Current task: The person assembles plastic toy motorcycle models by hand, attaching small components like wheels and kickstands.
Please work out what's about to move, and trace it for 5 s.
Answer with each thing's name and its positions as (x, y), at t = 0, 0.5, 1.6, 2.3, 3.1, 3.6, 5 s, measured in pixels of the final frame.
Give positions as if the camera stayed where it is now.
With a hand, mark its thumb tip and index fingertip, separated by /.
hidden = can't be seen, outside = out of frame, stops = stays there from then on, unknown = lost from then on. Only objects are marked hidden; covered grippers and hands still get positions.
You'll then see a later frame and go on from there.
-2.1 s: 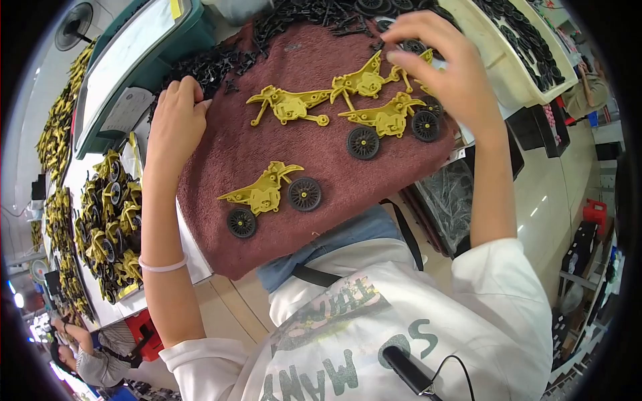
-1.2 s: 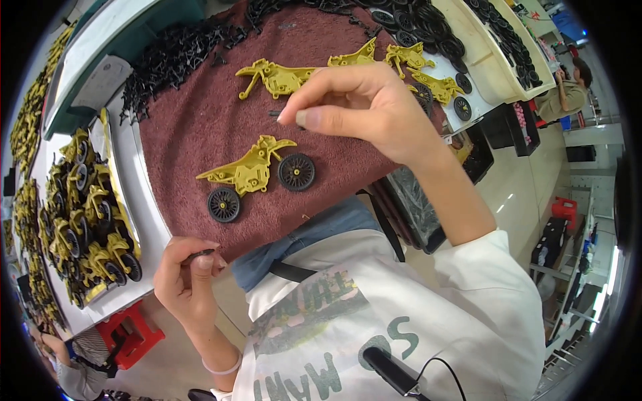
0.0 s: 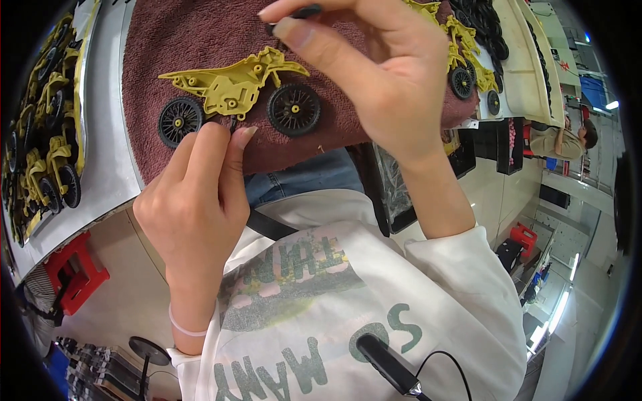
yellow toy motorcycle body with wheels: (233, 90) (230, 92) (235, 87) (229, 88) (217, 85) (231, 93) (236, 93)
yellow motorcycle half shell: (423, 10) hidden hidden outside (225, 76) (230, 86) (233, 88)
small black kickstand: (232, 124) (243, 113) hidden (237, 128) (237, 128) (237, 128) (237, 133)
black toy handlebar: (296, 16) (284, 3) (255, 44) (258, 38) (249, 42) (245, 44) (262, 41)
left hand: (243, 129)/(222, 154) (241, 124)/(227, 147) (243, 126)/(229, 146) (128, 144)/(128, 112) (192, 96)/(215, 21) (201, 113)/(212, 59) (188, 115)/(197, 69)
right hand: (285, 23)/(281, 2) (282, 11)/(276, 6) (277, 51)/(314, 33) outside (284, 35)/outside (274, 67)/(272, 29) (276, 90)/(283, 78)

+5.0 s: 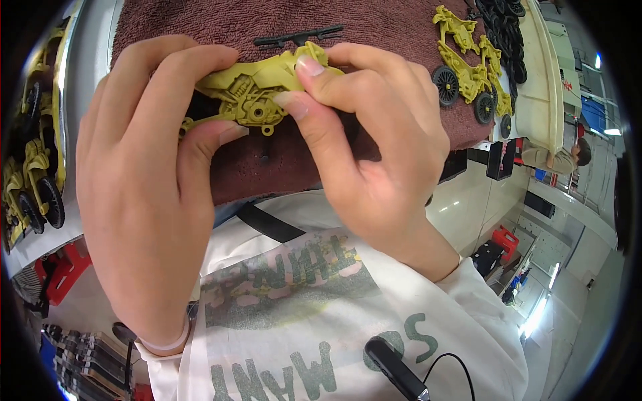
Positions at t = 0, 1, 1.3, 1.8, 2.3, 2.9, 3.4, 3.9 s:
yellow toy motorcycle body with wheels: (256, 95) (256, 181) (258, 171) (364, 139) (367, 198) (362, 211) (341, 152) (277, 165)
yellow motorcycle half shell: (258, 92) (268, 212) (277, 205) (386, 174) (370, 214) (369, 228) (348, 173) (276, 191)
small black kickstand: (265, 156) (268, 223) (271, 256) (247, 215) (247, 243) (241, 243) (245, 186) hidden
black toy handlebar: (298, 36) (356, 172) (390, 140) hidden hidden hidden (377, 188) hidden
left hand: (195, 119)/(212, 62) (225, 236)/(146, 154) (212, 305)/(135, 94) (289, 218)/(228, 163) (286, 246)/(221, 188) (289, 247)/(213, 181) (285, 236)/(240, 173) (263, 202)/(217, 116)
right hand: (305, 98)/(320, 88) (297, 227)/(333, 150) (325, 220)/(298, 100) (312, 236)/(309, 113) (290, 251)/(306, 197) (282, 254)/(307, 196) (290, 266)/(325, 66) (276, 231)/(240, 95)

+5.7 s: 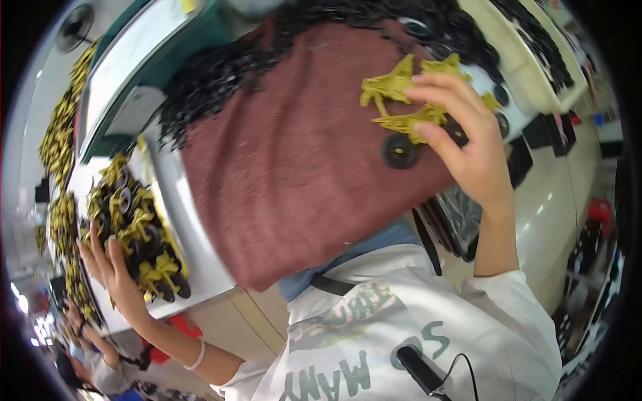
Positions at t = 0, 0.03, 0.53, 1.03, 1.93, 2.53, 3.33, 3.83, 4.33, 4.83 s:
yellow toy motorcycle body with wheels: (419, 124) (423, 126) (375, 159) (335, 172) (335, 172) (335, 172) (335, 172) (335, 172) (335, 172) (308, 212)
yellow motorcycle half shell: (391, 86) (391, 86) (407, 96) (379, 115) (379, 115) (379, 115) (379, 115) (343, 154) (364, 117) (375, 128)
small black kickstand: hidden hidden hidden hidden (276, 224) (278, 226) (281, 241) (314, 247) (312, 234) (320, 228)
black toy handlebar: hidden hidden hidden hidden hidden (428, 33) (376, 122) (345, 140) (385, 111) (399, 117)
black spoked toy wheel: hidden hidden hidden hidden (393, 66) (432, 29) hidden hidden hidden hidden
left hand: (115, 234)/(99, 215) (114, 234)/(97, 216) (160, 127)/(156, 110) (269, 91)/(258, 86) (265, 221)/(265, 233) (273, 225)/(274, 233) (283, 236)/(284, 238) (319, 247)/(309, 259) (320, 234)/(311, 250) (323, 230)/(317, 249)
right hand: (419, 144)/(412, 117) (432, 136)/(426, 106) (384, 179)/(386, 147) (432, 102)/(434, 78) (403, 63)/(384, 42) (437, 37)/(431, 28) (372, 134)/(375, 126) (347, 156)/(342, 147) (396, 116)/(385, 106) (398, 140)/(393, 106)

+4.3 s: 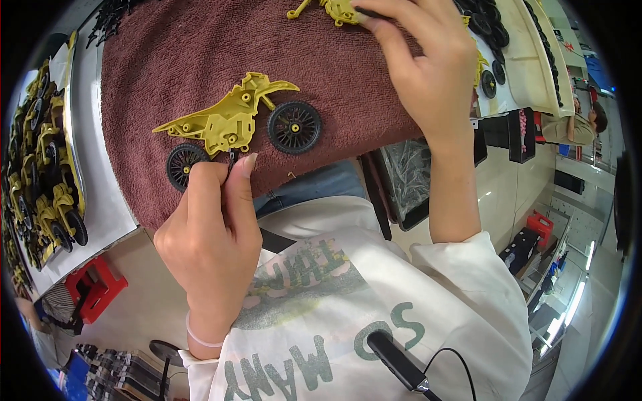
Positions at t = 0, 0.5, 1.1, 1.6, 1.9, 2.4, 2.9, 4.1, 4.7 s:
yellow toy motorcycle body with wheels: (228, 126) (228, 125) (233, 120) (232, 121) (232, 122) (228, 122) (225, 123) (232, 126) (241, 127)
yellow motorcycle half shell: (339, 10) (357, 18) (357, 18) (357, 18) (357, 18) (357, 18) (384, 35) (237, 120) (244, 123)
small black kickstand: (232, 159) (245, 150) hidden hidden hidden hidden (247, 152) (247, 152) (252, 166)
black toy handlebar: (369, 13) (389, 21) (294, 42) (246, 49) (254, 62) (245, 68) (247, 53) (251, 65) (261, 62)
left hand: (244, 162)/(230, 186) (249, 156)/(239, 183) (252, 153)/(241, 170) (254, 153)/(244, 172) (253, 160)/(245, 177) (255, 156)/(248, 172) (232, 188)/(214, 183) (219, 144)/(207, 98) (211, 161)/(199, 117)
right hand: (386, 19)/outside (387, 41)/outside (251, 43)/(241, 37) (264, 71)/(244, 60) (266, 75)/(258, 53) (261, 67)/(268, 34) (307, 10)/outside (269, 97)/(250, 74) (284, 108)/(277, 88)

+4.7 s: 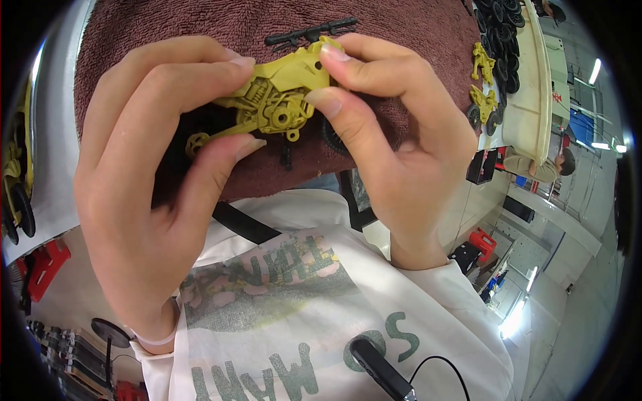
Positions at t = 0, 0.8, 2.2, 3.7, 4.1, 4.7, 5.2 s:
yellow toy motorcycle body with wheels: (276, 102) (266, 151) (375, 141) (77, 146) hidden hidden hidden
yellow motorcycle half shell: (279, 98) (270, 177) (387, 168) (76, 169) hidden hidden hidden
small black kickstand: (287, 157) hidden (234, 214) hidden hidden hidden hidden
black toy handlebar: (311, 32) (345, 106) hidden (219, 74) hidden hidden hidden
left hand: (223, 137)/(232, 73) (238, 204)/(178, 107) (271, 230)/(201, 141) (67, 248)/(31, 121) unknown
right hand: (331, 95)/(339, 71) (326, 241)/(341, 66) (319, 250)/(322, 125) (143, 236)/(132, 44) (208, 135)/(172, 62) (218, 153)/(201, 139) (325, 136)/(313, 95)

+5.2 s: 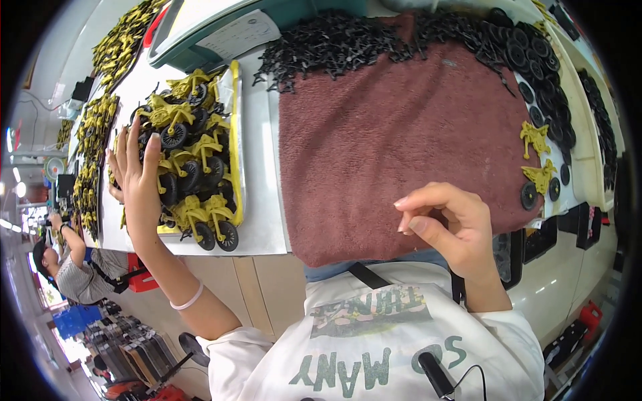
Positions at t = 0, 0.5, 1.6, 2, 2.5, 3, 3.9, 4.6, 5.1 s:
yellow toy motorcycle body with wheels: (541, 177) (541, 177) (473, 186) (451, 165) (451, 170) (451, 170) (451, 170) (408, 198) (399, 193)
small black kickstand: hidden hidden hidden (368, 37) (410, 66) (375, 244) (385, 217) (400, 215) hidden
black toy handlebar: hidden hidden hidden hidden (496, 72) (498, 76) (442, 186) (447, 158) (408, 164)
left hand: (157, 146)/(138, 123) (144, 139)/(133, 116) (381, 50)/(369, 31) (373, 38)/(368, 31) (401, 68)/(405, 59) (365, 240)/(383, 237) (388, 223)/(377, 234) (401, 219)/(386, 232) (405, 221)/(391, 237)
right hand: (409, 226)/(401, 209) (531, 178)/(535, 159) (479, 187)/(479, 164) (455, 188)/(467, 166) (508, 80)/(513, 79) (512, 82)/(516, 77) (440, 190)/(449, 175) (450, 168)/(452, 158) (417, 167)/(432, 161)

